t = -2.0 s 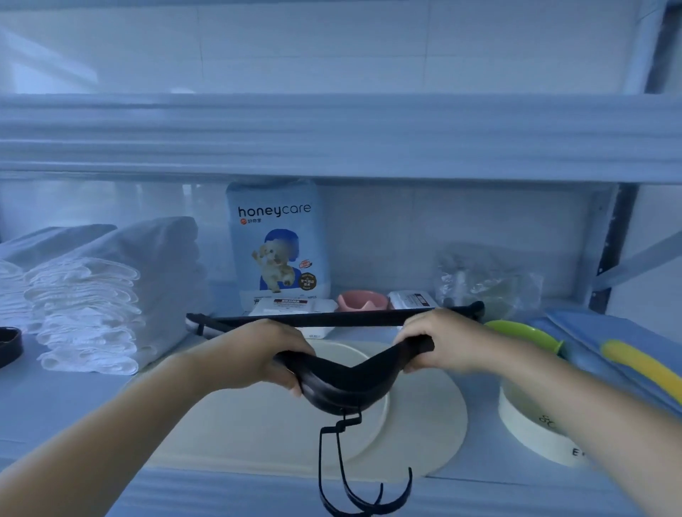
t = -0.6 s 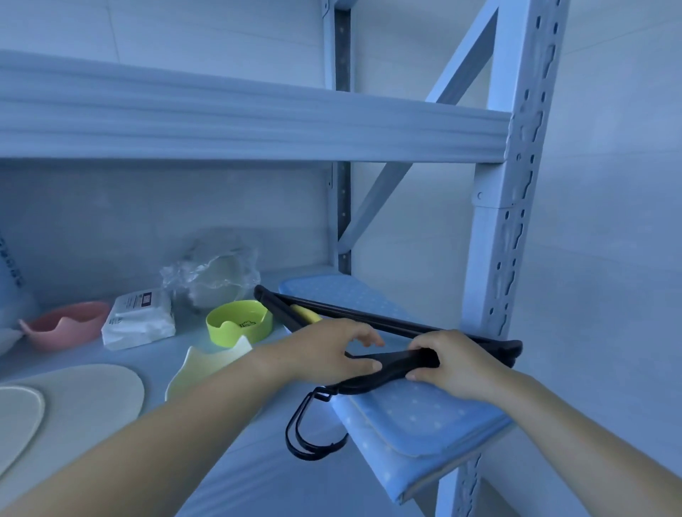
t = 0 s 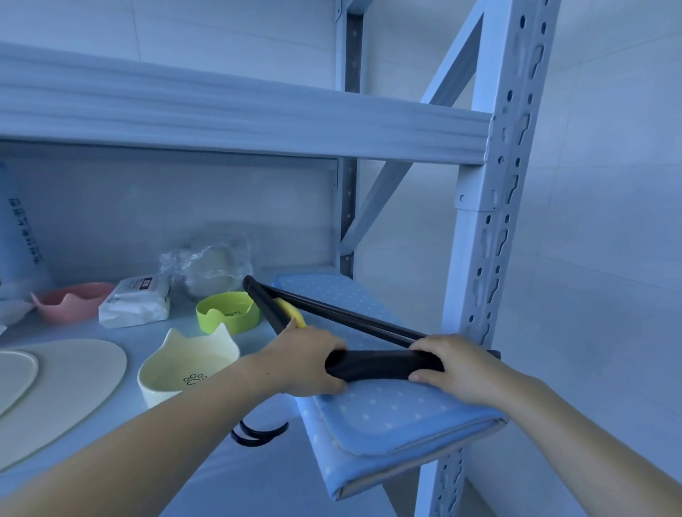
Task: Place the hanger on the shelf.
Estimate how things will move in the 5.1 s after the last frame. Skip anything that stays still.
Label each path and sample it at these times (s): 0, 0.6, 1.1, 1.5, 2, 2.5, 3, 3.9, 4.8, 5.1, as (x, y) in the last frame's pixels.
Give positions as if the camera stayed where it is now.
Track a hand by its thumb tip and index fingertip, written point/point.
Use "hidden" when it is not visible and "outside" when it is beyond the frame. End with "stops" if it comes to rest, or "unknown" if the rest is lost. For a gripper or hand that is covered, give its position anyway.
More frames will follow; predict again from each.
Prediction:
bunch of black hangers: (346, 354) (352, 316) (360, 325) (365, 336) (367, 336) (372, 334) (368, 335) (363, 332) (357, 336) (358, 334)
left hand: (349, 380)/(340, 363) (351, 334)/(352, 320) (391, 353)/(374, 345) (396, 358)/(382, 341) (380, 357)/(369, 341) (386, 352)/(378, 341) (371, 364)/(370, 333) (339, 361)/(354, 355) (344, 383)/(365, 368) (345, 375)/(365, 366)
right hand: (405, 374)/(410, 369) (416, 345)/(424, 342) (417, 357)/(423, 337) (422, 373)/(427, 349) (416, 384)/(419, 355) (425, 380)/(429, 353) (414, 374)/(416, 341) (405, 366)/(401, 326) (412, 370)/(405, 333) (412, 371)/(404, 334)

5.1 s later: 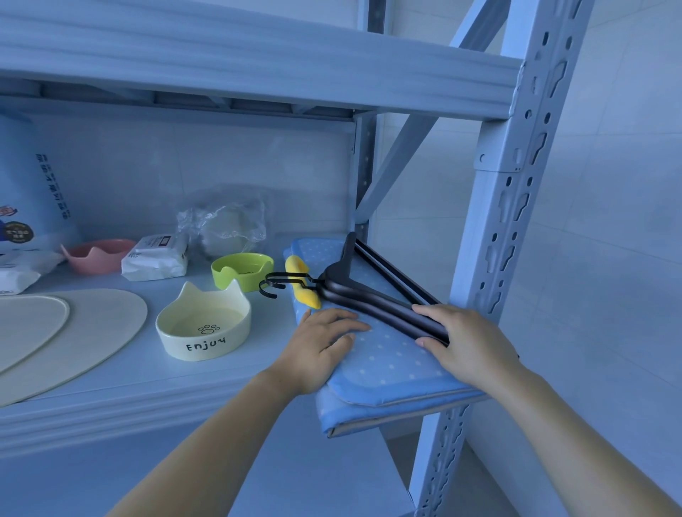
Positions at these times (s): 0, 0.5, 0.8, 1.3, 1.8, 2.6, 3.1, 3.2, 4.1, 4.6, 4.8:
bunch of black hangers: (364, 294) (366, 295) (369, 294) (370, 296) (367, 295) (369, 296) (373, 295) (380, 294) (379, 297) (385, 293) (385, 293)
left hand: (349, 331)/(371, 325) (347, 324)/(358, 322) (339, 331)/(349, 324) (350, 337)/(363, 327) (350, 339)/(363, 327) (306, 278)/(284, 252) (310, 273)/(297, 258) (321, 276)/(308, 256) (318, 292)/(315, 259) (368, 327)/(378, 316) (370, 335)/(386, 338)
right hand: (416, 333)/(411, 297) (415, 331)/(413, 295) (419, 334)/(418, 306) (422, 336)/(420, 312) (416, 334)/(418, 313) (416, 336)/(420, 312) (415, 331)/(417, 307) (417, 330)/(417, 307) (425, 328)/(418, 306) (408, 355)/(398, 341) (410, 358)/(398, 354)

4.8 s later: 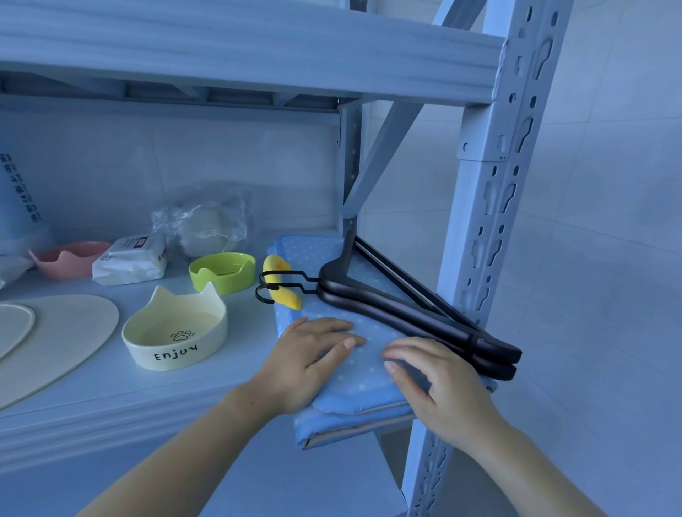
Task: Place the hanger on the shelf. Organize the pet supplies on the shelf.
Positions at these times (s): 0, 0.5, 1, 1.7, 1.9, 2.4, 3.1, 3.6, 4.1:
left hand: (347, 339)/(367, 340) (350, 341)/(365, 342) (269, 299)/(285, 295) (117, 230)/(139, 228) (100, 221)/(116, 217) (132, 259)/(138, 244) (122, 264)/(137, 244) stops
right hand: (390, 363)/(379, 358) (385, 354)/(375, 344) (307, 313)/(304, 297) (183, 223)/(181, 208) (172, 203)/(176, 190) (179, 213)/(188, 208) (180, 223)/(198, 211) (185, 219)/(202, 195) (172, 220)/(179, 199)

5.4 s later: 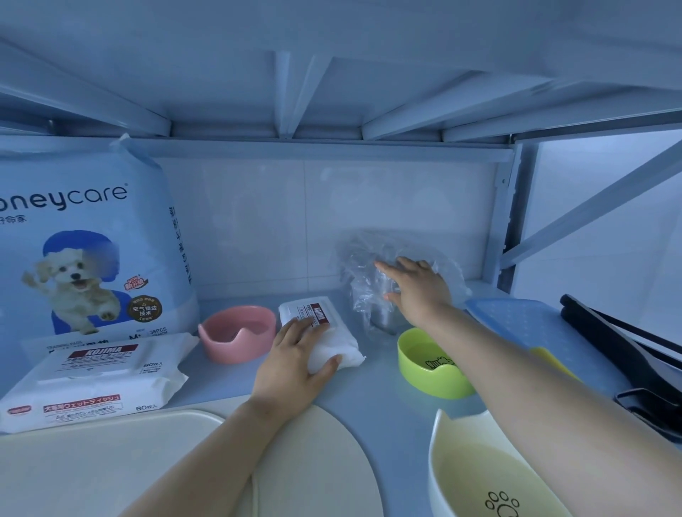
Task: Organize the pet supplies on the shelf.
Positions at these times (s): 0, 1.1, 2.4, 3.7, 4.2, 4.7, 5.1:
white wet wipes pack: (94, 377) (94, 377) (94, 377) (89, 381) (68, 398) (69, 399) (47, 406)
left hand: (337, 357)/(328, 320) (366, 351)/(364, 321) (102, 469)/(106, 437) (24, 418)/(36, 366) outside/(41, 372) (16, 435)/(28, 362) (32, 459)/(59, 374)
right hand: (386, 289)/(377, 256) (430, 356)/(420, 327) (206, 419)/(194, 390) (144, 392)/(147, 360) (78, 441)/(127, 361) (82, 454)/(137, 356) (39, 474)/(110, 376)

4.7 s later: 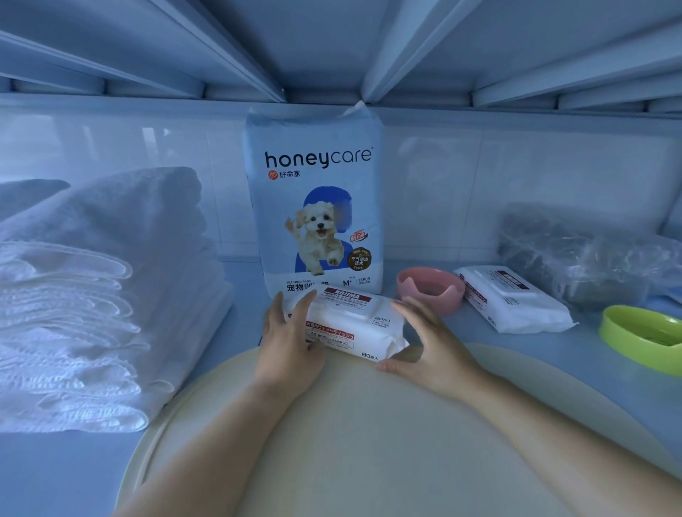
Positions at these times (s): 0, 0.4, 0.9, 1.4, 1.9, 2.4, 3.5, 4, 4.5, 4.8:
white wet wipes pack: (347, 322) (349, 324) (350, 328) (355, 326) (362, 326) (367, 324) (545, 264) (535, 268) (530, 270) (529, 271)
left hand: (311, 343)/(311, 289) (354, 360)/(349, 301) (360, 345)/(357, 308) (352, 331)/(324, 286) (356, 343)/(328, 291) (364, 357)/(352, 310) (554, 293)/(539, 255) (516, 329)/(501, 271) (508, 325)/(520, 290) (507, 316)/(495, 277)
right hand: (375, 365)/(389, 296) (368, 371)/(381, 308) (380, 366)/(382, 318) (365, 386)/(365, 308) (384, 390)/(381, 310) (383, 342)/(384, 320) (553, 273)/(552, 260) (517, 295)/(505, 253) (533, 318)/(513, 265) (535, 321)/(516, 265)

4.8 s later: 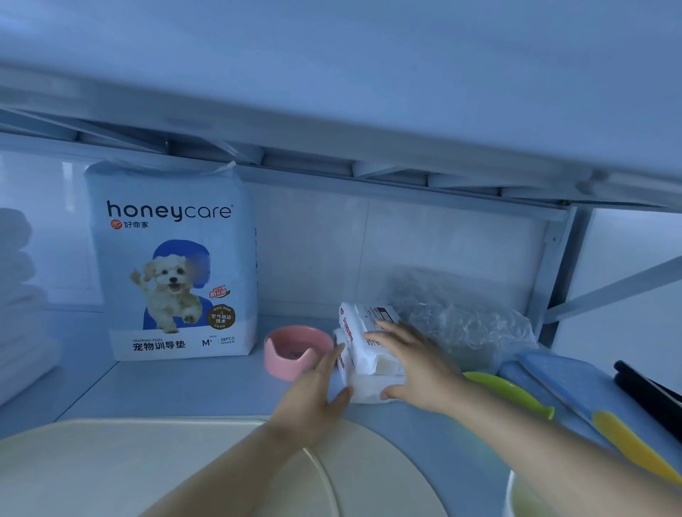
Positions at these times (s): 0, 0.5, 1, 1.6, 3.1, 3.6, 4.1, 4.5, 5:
white wet wipes pack: (374, 337) (377, 336) (370, 329) (372, 319) (375, 308) stops
white wet wipes pack: (371, 384) (371, 384) (363, 376) (365, 356) (363, 340) (363, 337) (369, 339) stops
pink pet bowl: (297, 352) (297, 352) (297, 352) (297, 352) (297, 352) (297, 352) (300, 352) (302, 356) (296, 381)
left hand: (350, 385)/(345, 342) (301, 371)/(295, 339) (300, 376)/(297, 346) (299, 379)/(300, 345) (304, 387)/(302, 342) (307, 390)/(304, 342) (288, 380)/(275, 330) (279, 383)/(281, 342) (272, 383)/(289, 362)
right hand: (377, 391)/(364, 330) (391, 432)/(365, 352) (368, 380)/(351, 331) (363, 356)/(351, 316) (382, 340)/(376, 308) (369, 342)/(371, 304) (323, 372)/(324, 340) (315, 371)/(314, 346) (316, 391)/(314, 387)

